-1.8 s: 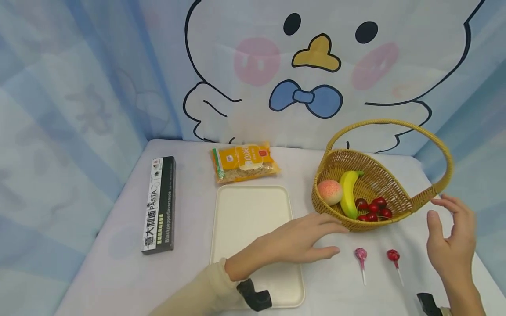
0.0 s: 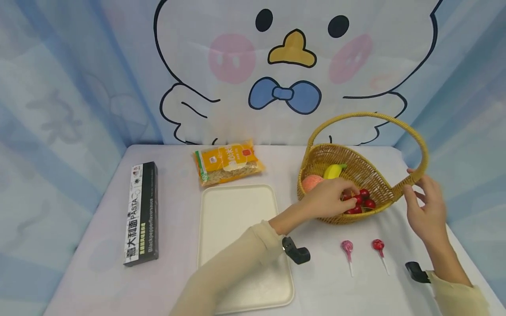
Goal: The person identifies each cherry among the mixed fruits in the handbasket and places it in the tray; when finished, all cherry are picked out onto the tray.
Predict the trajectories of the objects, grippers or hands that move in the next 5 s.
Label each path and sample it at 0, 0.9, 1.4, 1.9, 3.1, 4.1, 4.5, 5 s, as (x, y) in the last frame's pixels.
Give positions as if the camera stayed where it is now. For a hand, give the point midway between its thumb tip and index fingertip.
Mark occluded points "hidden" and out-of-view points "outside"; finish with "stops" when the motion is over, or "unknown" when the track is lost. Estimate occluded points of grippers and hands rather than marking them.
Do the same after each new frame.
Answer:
red cherry: (358, 200) (358, 200) (358, 200) (359, 200) (351, 186) (297, 191) (279, 195) (258, 196)
left hand: (357, 198) (358, 195) (357, 198) (353, 200) (357, 186) (306, 191) (287, 195) (265, 197)

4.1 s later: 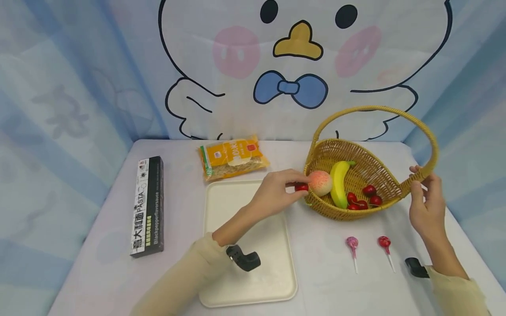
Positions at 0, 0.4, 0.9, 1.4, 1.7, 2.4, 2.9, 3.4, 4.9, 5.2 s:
red cherry: (301, 187) (283, 190) (262, 191) (241, 194) (230, 195) (222, 199) stops
left hand: (310, 187) (291, 191) (269, 193) (248, 194) (238, 195) (231, 198) (233, 196) (247, 191) (291, 186) (304, 181)

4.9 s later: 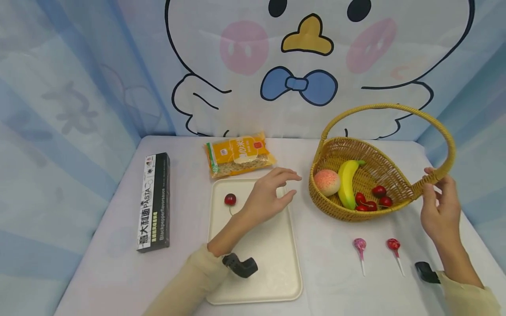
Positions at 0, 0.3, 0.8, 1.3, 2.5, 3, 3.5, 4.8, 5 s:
red cherry: (361, 198) (361, 198) (361, 198) (361, 198) hidden hidden hidden (368, 189) (363, 187)
left hand: (298, 185) (311, 181) (340, 182) (367, 191) (371, 198) (371, 199) (372, 201) (377, 193) (372, 190)

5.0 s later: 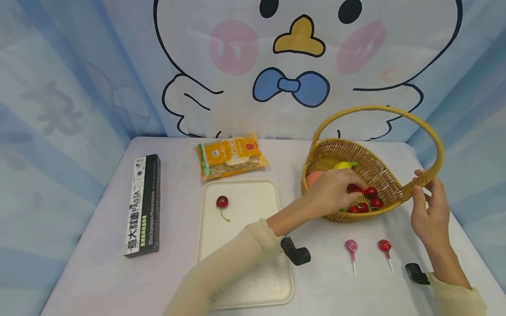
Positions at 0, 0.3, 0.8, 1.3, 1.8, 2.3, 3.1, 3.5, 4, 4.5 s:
red cherry: (354, 189) (342, 186) (323, 185) (306, 183) (288, 185) (264, 188) (245, 193) stops
left hand: (363, 192) (351, 187) (330, 186) (313, 185) (294, 186) (270, 189) (250, 196) (250, 197) (249, 194) (251, 192)

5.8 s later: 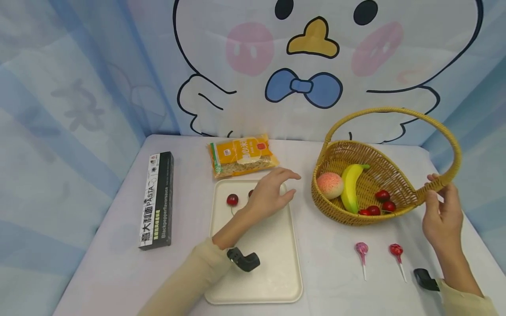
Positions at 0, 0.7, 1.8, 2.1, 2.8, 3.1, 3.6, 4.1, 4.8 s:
left hand: (298, 184) (325, 184) (370, 198) (377, 202) (378, 210) (385, 211) (397, 214) (401, 220) (385, 215)

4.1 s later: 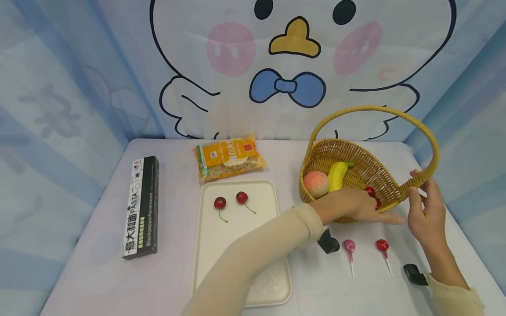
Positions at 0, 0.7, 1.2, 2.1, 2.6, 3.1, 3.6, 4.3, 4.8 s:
red cherry: hidden hidden hidden (342, 196) (334, 193) (318, 190) (295, 185) (276, 185) (270, 188)
left hand: (386, 216) (371, 211) (364, 215) (350, 204) (342, 201) (325, 195) (303, 189) (283, 190) (278, 192)

